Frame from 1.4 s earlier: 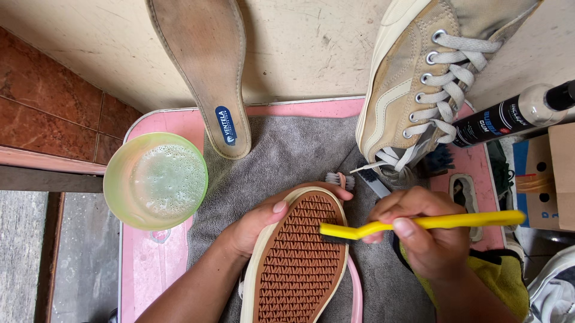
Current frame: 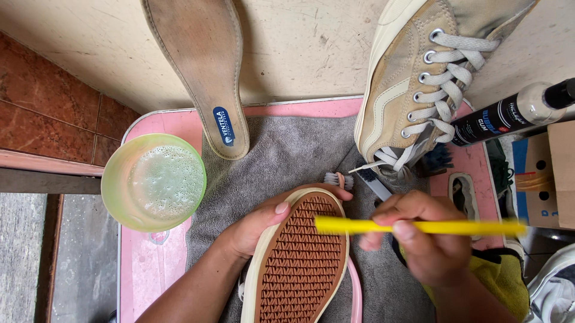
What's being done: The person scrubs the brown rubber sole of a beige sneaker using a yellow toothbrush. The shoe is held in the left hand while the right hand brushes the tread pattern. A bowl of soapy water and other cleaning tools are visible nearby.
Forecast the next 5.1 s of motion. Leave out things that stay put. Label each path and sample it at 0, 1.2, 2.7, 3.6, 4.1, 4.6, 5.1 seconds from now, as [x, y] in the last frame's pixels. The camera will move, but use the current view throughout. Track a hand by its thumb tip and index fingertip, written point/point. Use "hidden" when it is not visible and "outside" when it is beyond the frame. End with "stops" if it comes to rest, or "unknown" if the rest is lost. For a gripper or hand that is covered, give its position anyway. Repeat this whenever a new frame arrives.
yellow toothbrush: [420, 227] [420, 204] [433, 237] [440, 217] [436, 215] [438, 225] [412, 232]
left hand: [287, 211]/[346, 198] [289, 214]/[347, 202] [298, 219]/[352, 206] [300, 218]/[350, 206] [293, 209]/[343, 203] stops
right hand: [398, 224]/[380, 224] [423, 201]/[399, 211] [417, 249]/[385, 228] [408, 220]/[406, 239] [428, 223]/[396, 216] [420, 227]/[400, 239] [393, 248]/[369, 229]

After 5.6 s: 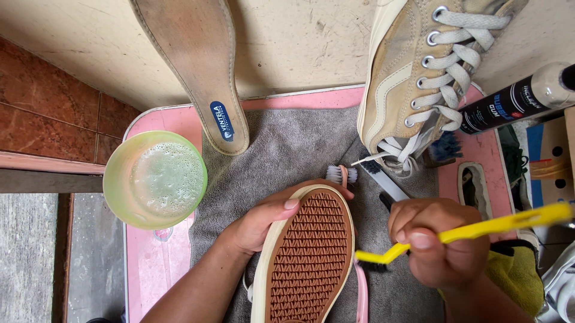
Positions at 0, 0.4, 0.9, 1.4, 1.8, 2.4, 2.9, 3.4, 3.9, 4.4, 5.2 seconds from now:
yellow toothbrush: [463, 232] [458, 230] [397, 242] [422, 233] [403, 241] [389, 266] [388, 267] [380, 261] [441, 203] [420, 231] [409, 250]
left hand: [299, 208]/[348, 197] [301, 207]/[348, 197] [302, 206]/[345, 198] [303, 207]/[344, 196] [301, 206]/[345, 195] [298, 199]/[340, 187] [291, 190]/[327, 179] [291, 192]/[326, 180] stops
right hand: [416, 232]/[406, 240] [428, 234]/[408, 239] [390, 252]/[356, 244] [421, 237]/[393, 253] [399, 249]/[368, 239] [370, 276]/[345, 272] [373, 279]/[356, 285] [369, 271]/[352, 281] [437, 199]/[420, 222] [398, 241]/[392, 263] [388, 267]/[367, 273]

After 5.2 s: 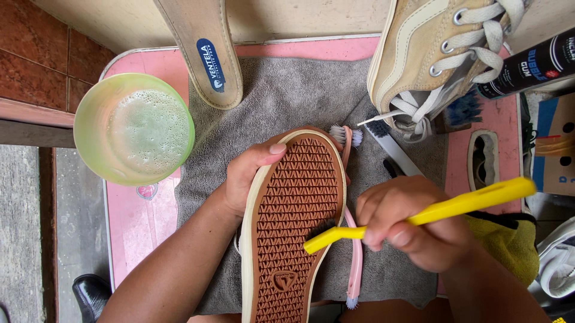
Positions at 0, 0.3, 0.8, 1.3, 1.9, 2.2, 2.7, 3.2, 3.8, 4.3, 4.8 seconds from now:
yellow toothbrush: [420, 217] [414, 220] [416, 218] [417, 224] [428, 209] [405, 222] [447, 203] [425, 207] [425, 194] [410, 229] [424, 217]
right hand: [395, 236]/[368, 241] [387, 244]/[364, 248] [405, 239]/[380, 250] [418, 249]/[395, 260] [405, 231]/[403, 245] [401, 249]/[380, 253] [439, 228]/[419, 246] [404, 233]/[392, 247] [403, 215]/[393, 235] [397, 261]/[390, 275] [409, 243]/[392, 258]

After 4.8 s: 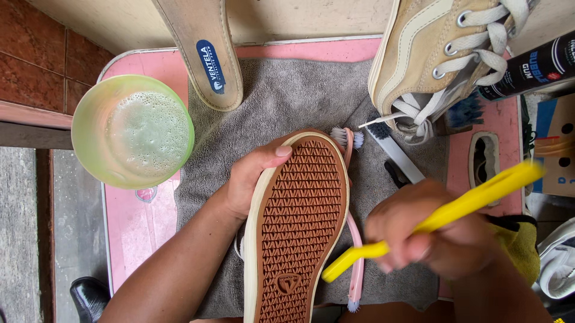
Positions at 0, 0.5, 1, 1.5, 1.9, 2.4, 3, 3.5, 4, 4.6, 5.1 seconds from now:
beige sneaker with brown rubber sole: [296, 227] [297, 227] [296, 228] [298, 231] [298, 231] [298, 233] [294, 236] [283, 241] stops
yellow toothbrush: [431, 223] [407, 240] [379, 255] [426, 238] [399, 235] [394, 232] [422, 172] [434, 146] [444, 157] [450, 189] [433, 223]
left hand: [288, 154]/[328, 144] [288, 155]/[326, 141] [289, 155]/[328, 145] [296, 155]/[332, 149] [293, 154]/[331, 144] [296, 157]/[335, 147] [287, 161]/[341, 144] [270, 165]/[337, 156] [259, 173]/[346, 168] [256, 177]/[347, 175] [261, 177]/[348, 173]
right hand: [417, 250]/[397, 264] [371, 267]/[363, 276] [352, 277]/[333, 277] [371, 246]/[367, 255] [360, 251]/[368, 263] [352, 247]/[364, 255] [443, 164]/[422, 168] [460, 147]/[442, 134] [483, 149]/[452, 147] [493, 180]/[456, 177] [466, 219]/[440, 214]

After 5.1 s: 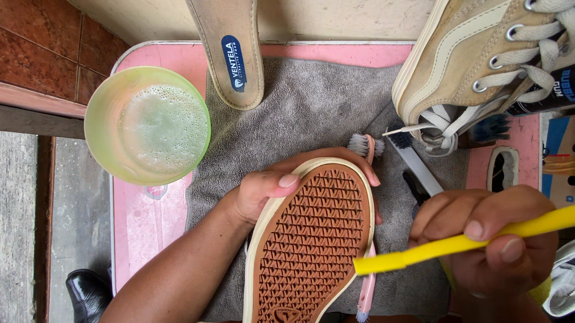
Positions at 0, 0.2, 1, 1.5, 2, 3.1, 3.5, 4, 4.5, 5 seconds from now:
beige sneaker with brown rubber sole: [306, 256] [311, 257] [311, 257] [312, 257] [311, 257] [314, 259] [314, 260] [319, 258] [322, 253] [325, 253]
yellow toothbrush: [467, 242] [477, 251] [482, 239] [485, 213] [468, 220] [480, 209] [487, 206] [494, 244] [491, 228] [502, 219]
left hand: [293, 185]/[375, 184] [303, 191]/[378, 184] [297, 195]/[379, 189] [282, 205]/[379, 192] [280, 210]/[373, 183] [290, 211]/[374, 189] [293, 211]/[372, 189] [301, 212]/[377, 191] [311, 205]/[379, 188] [319, 205]/[378, 187]
right hand: [507, 241]/[472, 233] [474, 259]/[451, 254] [547, 243]/[509, 228] [562, 238]/[522, 211] [508, 246]/[499, 218] [514, 208]/[481, 202] [526, 199]/[478, 200] [542, 252]/[506, 241] [512, 222]/[476, 219] [545, 219]/[495, 215]

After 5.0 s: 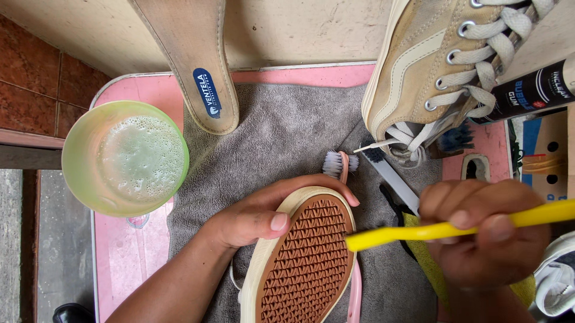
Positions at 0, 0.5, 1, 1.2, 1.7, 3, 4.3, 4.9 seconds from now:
beige sneaker with brown rubber sole: [296, 272] [302, 268] [303, 263] [299, 262] [300, 260] [299, 259] [302, 254] [307, 247]
yellow toothbrush: [463, 227] [469, 210] [468, 206] [460, 203] [450, 198] [457, 191] hidden hidden
left hand: [284, 226]/[350, 202] [296, 221]/[351, 198] [305, 208]/[349, 193] [302, 205]/[346, 190] [304, 203]/[348, 192] [306, 203]/[344, 184] [305, 204]/[348, 191] [307, 200]/[349, 192]
right hand: [497, 225]/[459, 222] [477, 199]/[458, 207] [465, 202]/[439, 205] [456, 203]/[430, 211] [451, 205]/[423, 208] [445, 198]/[429, 190] [455, 311]/[462, 311] [458, 312]/[464, 308]

